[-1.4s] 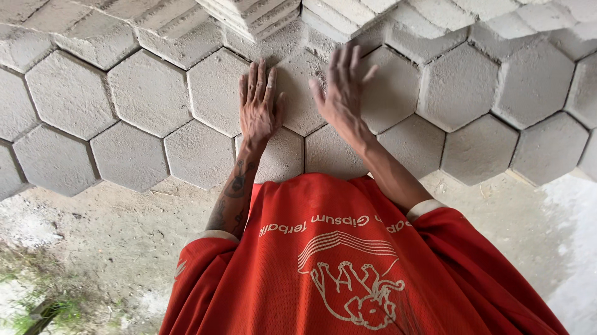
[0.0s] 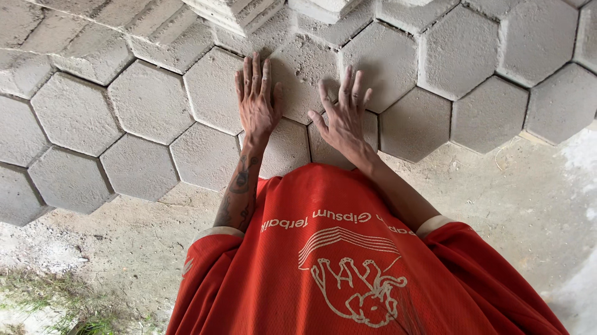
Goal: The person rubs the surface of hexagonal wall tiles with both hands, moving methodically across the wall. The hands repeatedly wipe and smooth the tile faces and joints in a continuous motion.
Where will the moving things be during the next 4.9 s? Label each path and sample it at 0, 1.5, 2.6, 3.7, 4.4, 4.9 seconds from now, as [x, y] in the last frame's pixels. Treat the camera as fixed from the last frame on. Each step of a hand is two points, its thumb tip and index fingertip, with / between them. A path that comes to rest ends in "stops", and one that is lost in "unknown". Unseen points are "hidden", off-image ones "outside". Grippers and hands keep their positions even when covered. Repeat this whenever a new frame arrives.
left hand: [279, 88]/[268, 64] [271, 98]/[251, 75] [218, 118]/[204, 96] [235, 139]/[229, 120] [208, 109]/[198, 86] [201, 101]/[192, 77]
right hand: [310, 116]/[320, 85] [297, 84]/[320, 50] [285, 92]/[292, 65] [281, 142]/[297, 121] [242, 131]/[257, 96] [251, 63]/[276, 34]

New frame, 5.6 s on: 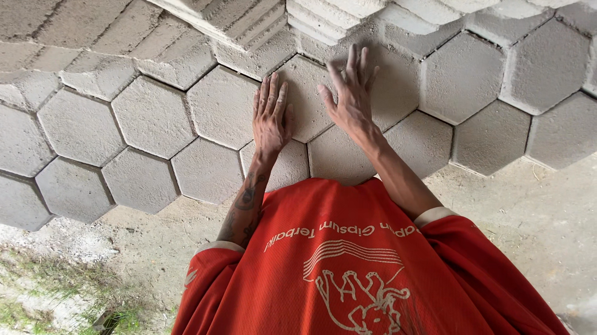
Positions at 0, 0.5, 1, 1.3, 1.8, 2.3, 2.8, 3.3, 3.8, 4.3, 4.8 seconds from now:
left hand: [290, 110]/[284, 87] [288, 109]/[284, 86] [288, 109]/[283, 86] [288, 108]/[283, 87] [288, 109]/[282, 85] [290, 111]/[285, 87] [289, 112]/[285, 88] [288, 110]/[284, 87] [288, 110]/[284, 87] [287, 110]/[282, 87] [258, 109]/[250, 88]
right hand: [322, 87]/[328, 58] [328, 81]/[334, 68] [311, 80]/[317, 64] [331, 69]/[360, 42] [296, 82]/[317, 55] [345, 60]/[356, 33] [355, 60]/[366, 30] [331, 80]/[357, 51] [303, 87]/[318, 60] [321, 87]/[337, 60] [287, 81]/[322, 54]

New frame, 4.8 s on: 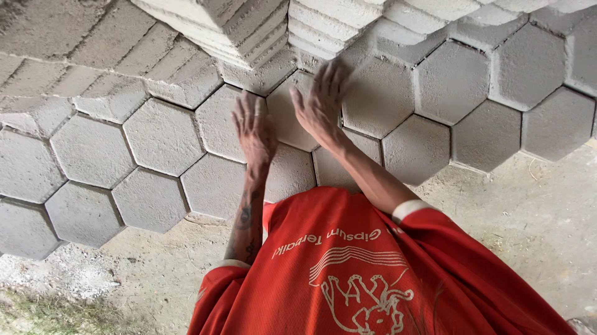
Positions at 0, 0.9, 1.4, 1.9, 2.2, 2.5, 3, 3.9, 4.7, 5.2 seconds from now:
left hand: [268, 120]/[260, 101] [245, 127]/[240, 108] [249, 125]/[244, 107] [233, 124]/[229, 106] [232, 123]/[226, 105] [229, 121]/[225, 104] [231, 121]/[226, 103] [266, 127]/[263, 107] [278, 128]/[275, 109] [276, 127]/[274, 108]
right hand: [294, 92]/[325, 67] [274, 125]/[286, 96] [318, 122]/[341, 101] [268, 112]/[281, 83] [262, 76]/[291, 54] [265, 78]/[275, 51] [245, 113]/[241, 88] [318, 123]/[340, 102] [333, 136]/[340, 123] [330, 139]/[342, 118]

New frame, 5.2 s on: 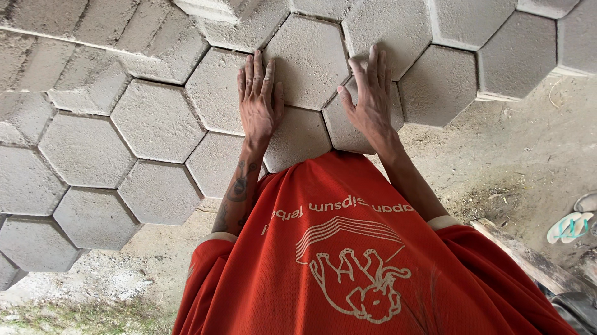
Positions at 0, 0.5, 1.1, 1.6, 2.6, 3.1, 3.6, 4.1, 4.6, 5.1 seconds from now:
left hand: [278, 87]/[272, 63] [275, 88]/[266, 65] [222, 96]/[206, 74] [220, 94]/[206, 73] [243, 84]/[229, 59] [247, 53]/[218, 27] [222, 59]/[197, 39] [232, 117]/[217, 97] [238, 121]/[223, 102] [249, 157]/[236, 138]
right hand: [340, 91]/[352, 61] [297, 86]/[319, 48] [263, 86]/[276, 48] [220, 77]/[233, 33] [276, 71]/[278, 39] [275, 70]/[277, 39] [276, 68]/[280, 35] [261, 113]/[264, 74] [302, 122]/[318, 94] [311, 156]/[319, 125]

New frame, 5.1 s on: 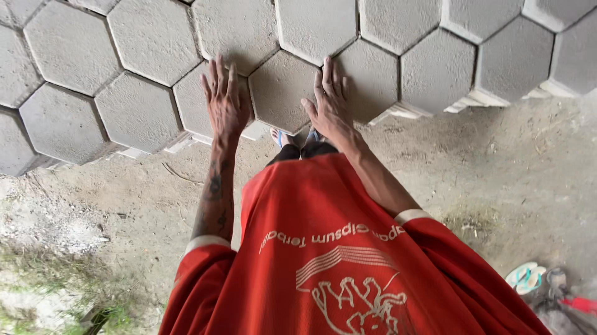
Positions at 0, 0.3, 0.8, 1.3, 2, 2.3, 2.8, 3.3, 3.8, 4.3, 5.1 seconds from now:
left hand: [241, 90]/[233, 66] [235, 105]/[226, 87] [183, 90]/[180, 66] [160, 39]/[151, 11] [166, 14]/outside [164, 13]/outside [132, 3]/outside [120, 5]/outside [117, 1]/outside outside [124, 6]/outside
right hand: [303, 104]/[319, 73] [299, 105]/[316, 80] [246, 97]/[267, 77] [233, 54]/[260, 30] [205, 23]/outside outside outside outside outside outside outside

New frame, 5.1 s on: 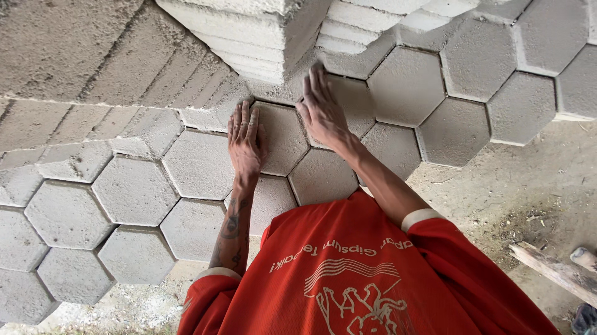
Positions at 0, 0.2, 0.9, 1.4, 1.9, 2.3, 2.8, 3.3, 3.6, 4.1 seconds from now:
left hand: [261, 129]/[258, 111] [274, 126]/[272, 108] [271, 127]/[270, 110] [267, 132]/[259, 112] [265, 135]/[259, 116] [266, 155]/[260, 137] [270, 161]/[264, 143] [267, 159]/[261, 141] [262, 161]/[255, 143] [260, 160]/[255, 140]
right hand: [301, 107]/[304, 79] [309, 100]/[313, 74] [317, 87]/[331, 61] [304, 84]/[307, 57] [280, 121]/[278, 97] [320, 126]/[325, 103] [305, 178]/[297, 156] [293, 188]/[301, 161] [284, 187]/[299, 163] [286, 180]/[300, 161]

